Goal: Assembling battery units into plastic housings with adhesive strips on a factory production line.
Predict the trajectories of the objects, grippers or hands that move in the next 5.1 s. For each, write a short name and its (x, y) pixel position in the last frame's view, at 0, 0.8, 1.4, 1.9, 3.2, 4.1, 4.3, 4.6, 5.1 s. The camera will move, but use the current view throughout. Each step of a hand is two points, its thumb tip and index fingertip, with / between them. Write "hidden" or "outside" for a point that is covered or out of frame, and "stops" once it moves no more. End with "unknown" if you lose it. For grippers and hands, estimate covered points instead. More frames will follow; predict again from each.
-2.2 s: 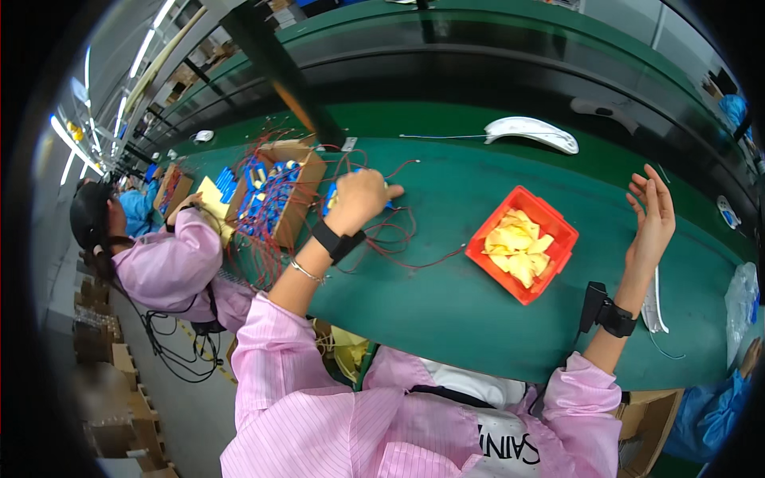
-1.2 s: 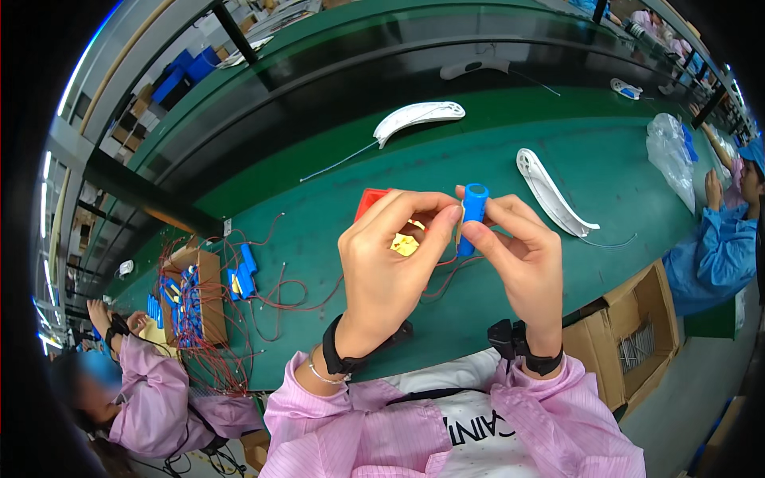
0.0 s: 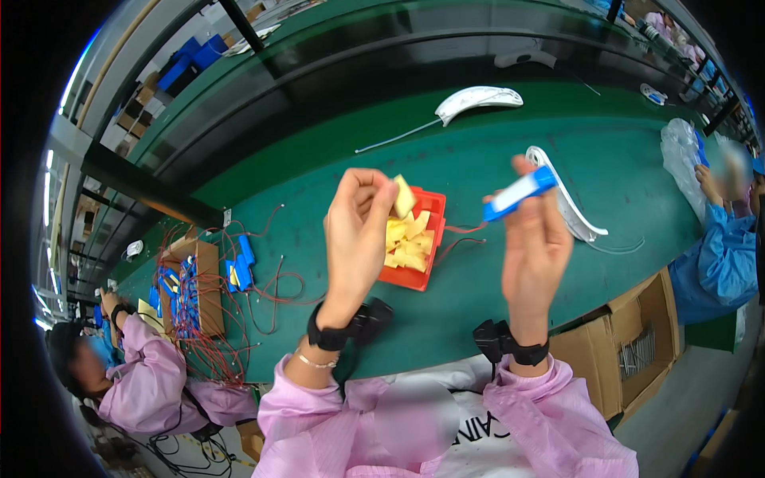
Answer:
blue battery with wire: (520, 194) (555, 149) (352, 138) (264, 128) (264, 119) (271, 74) (258, 134) hidden hidden
white curved plastic housing: (479, 99) (522, 72) (234, 112) (178, 152) (129, 224) (231, 125) (262, 149) (286, 117) (286, 117)
left hand: (400, 190)/(402, 195) (506, 78)/(504, 67) (254, 127)/(283, 101) (228, 168)/(282, 108) (252, 154)/(233, 149) (270, 76)/(283, 81) (261, 124)/(269, 125) (350, 98)/(353, 105) (242, 248)/(244, 251)
right hand: (525, 199)/(516, 171) (563, 154)/(557, 134) (355, 153)/(357, 111) (275, 139)/(277, 110) (287, 89)/(294, 59) (359, 127)/(351, 110) (381, 71)/(357, 67) (457, 51)/(437, 41) (451, 43)/(433, 35)

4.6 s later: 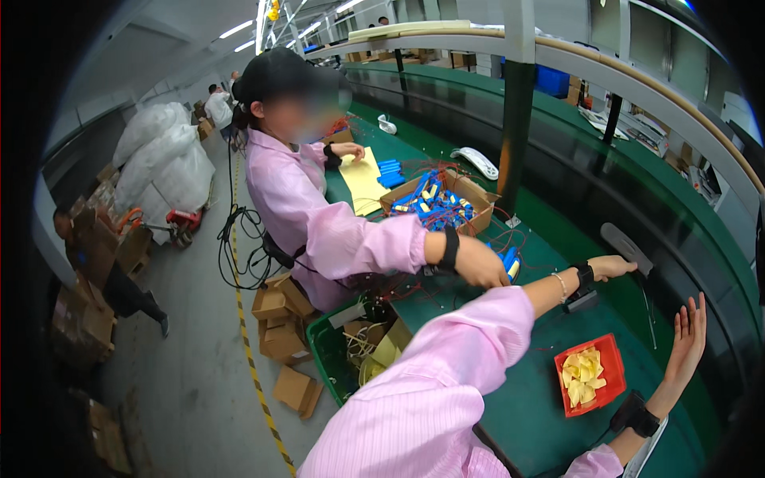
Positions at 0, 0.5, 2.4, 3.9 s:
blue battery with wire: hidden (507, 255) (634, 445) (632, 406)
yellow adhesive backing strip: hidden hidden (636, 437) (630, 393)
left hand: (638, 264)/(628, 265) (505, 250)/(500, 251) (635, 432)/(640, 427) (628, 387)/(627, 383)
right hand: (702, 314)/(701, 295) (708, 312)/(706, 295) (633, 445)/(649, 430) (636, 406)/(642, 390)

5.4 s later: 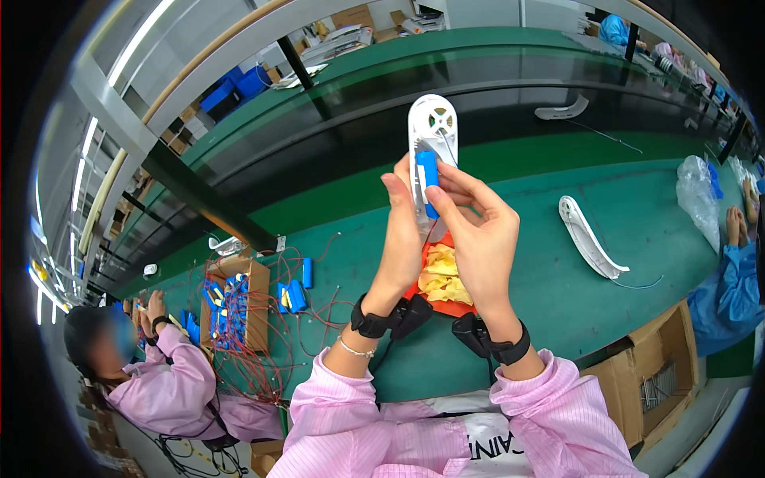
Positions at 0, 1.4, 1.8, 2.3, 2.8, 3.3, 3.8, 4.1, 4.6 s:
blue battery with wire: (428, 182) (392, 129) hidden hidden hidden hidden hidden hidden hidden
blue battery with wire: hidden hidden hidden (310, 262) (435, 213) (429, 218) stops
white curved plastic housing: (433, 155) (405, 148) (380, 144) stops
yellow adhesive backing strip: hidden hidden hidden hidden (432, 209) (422, 210) (421, 215) (420, 218) (420, 222)
left hand: (381, 174)/(425, 147) (388, 114)/(413, 116) (407, 159)/(405, 166) (316, 269)/(300, 265) (432, 231)/(423, 214) (414, 217)/(411, 208) stops
right hand: (435, 193)/(442, 165) (493, 186)/(460, 175) (541, 173)/(520, 152) (508, 179)/(487, 170) (447, 212)/(431, 202) (432, 222)/(429, 204) stops

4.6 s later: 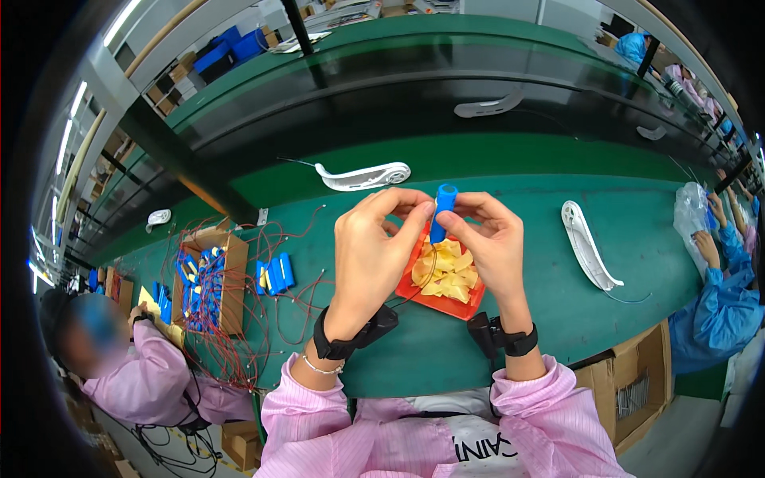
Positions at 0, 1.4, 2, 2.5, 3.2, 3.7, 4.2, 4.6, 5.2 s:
blue battery with wire: (442, 212) (563, 166) (591, 170) (461, 137) (446, 172) (440, 139) (440, 132) stops
white curved plastic housing: (363, 177) (363, 177) (472, 148) (441, 115) (464, 151) (456, 133) (357, 127) (410, 133) (410, 133)
left hand: (426, 207)/(422, 200) (424, 198)/(422, 192) (458, 149)/(452, 140) (386, 136)/(428, 117) (458, 202)/(449, 163) (448, 158)/(448, 149) (349, 130)/(354, 131) (287, 214)/(283, 215) (336, 160)/(304, 149)
right hand: (444, 218)/(445, 198) (576, 174)/(555, 147) (592, 176)/(577, 155) (448, 150)/(455, 135) (490, 139)/(484, 107) (462, 133)/(461, 114) (517, 127)/(507, 120) (563, 124)/(543, 114) (461, 146)/(443, 141)

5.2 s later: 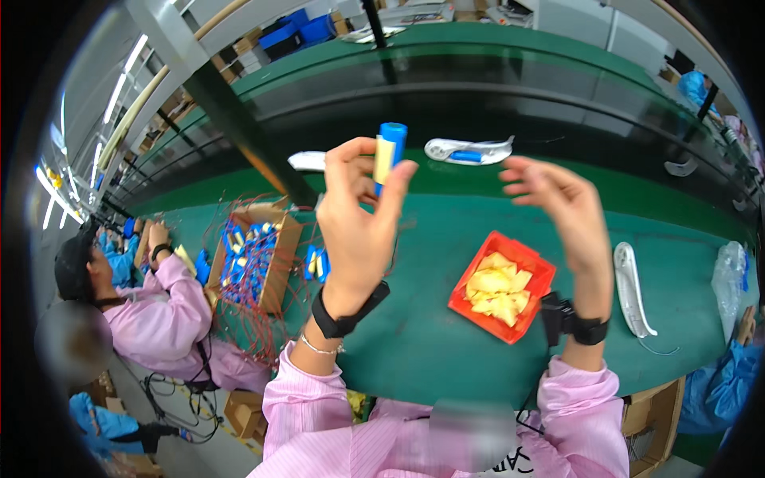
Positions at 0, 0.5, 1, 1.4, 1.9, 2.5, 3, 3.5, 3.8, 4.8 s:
blue battery with wire: (388, 157) (540, 166) (516, 183) (509, 186) (507, 185) (523, 184) (556, 176) (704, 193) (636, 165) (495, 162)
white curved plastic housing: (307, 160) (307, 160) (307, 160) (307, 160) (307, 160) (307, 160) (307, 160) (449, 154) (462, 144) (466, 182)
yellow adhesive backing strip: (382, 160) (535, 160) (516, 174) (499, 186) (496, 183) (509, 180) (501, 171) hidden hidden hidden
left hand: (408, 165)/(375, 148) (498, 164)/(502, 145) (493, 179)/(492, 166) (487, 182)/(483, 170) (489, 182)/(485, 176) (496, 169)/(501, 173) (490, 162)/(497, 160) (443, 138)/(441, 130) (462, 139)/(452, 134) (425, 127)/(468, 117)
right hand: (531, 171)/(512, 161) (532, 174)/(531, 146) (501, 199)/(515, 163) (498, 202)/(515, 176) (493, 202)/(508, 181) (529, 187)/(510, 160) (572, 183)/(546, 137) (714, 201)/(707, 172) (644, 177)/(634, 148) (506, 191)/(513, 165)

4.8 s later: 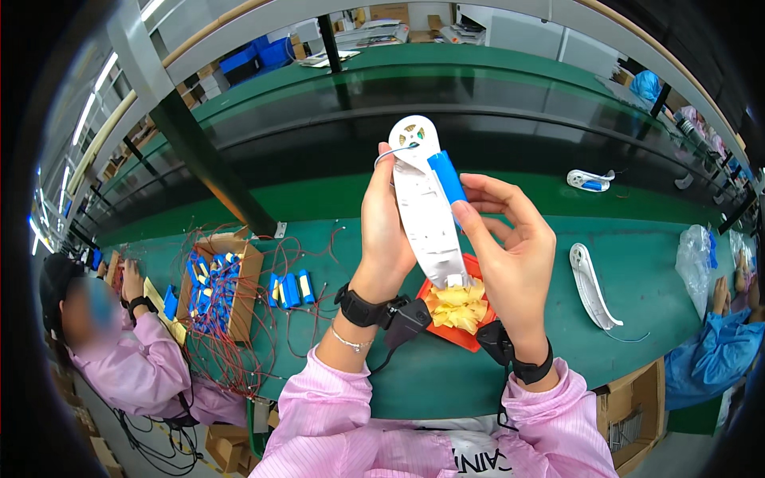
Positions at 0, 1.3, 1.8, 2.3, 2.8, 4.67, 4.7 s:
blue battery with wire: (448, 182) (414, 203) (425, 195) (432, 139) (349, 156) hidden hidden
white curved plastic housing: (424, 201) (416, 186) (432, 182) (444, 142) (369, 148) (453, 145) (453, 145)
left hand: (383, 151)/(424, 140) (369, 172)/(419, 152) (388, 146)/(425, 140) (426, 113)/(439, 116) (378, 142)/(380, 145) (566, 315)/(566, 309) (565, 315)/(565, 309)
right hand: (460, 207)/(465, 182) (436, 233)/(431, 211) (436, 218)/(422, 215) (479, 182)/(476, 169) (588, 162)/(563, 157) (571, 324)/(573, 303) (570, 323)/(572, 302)

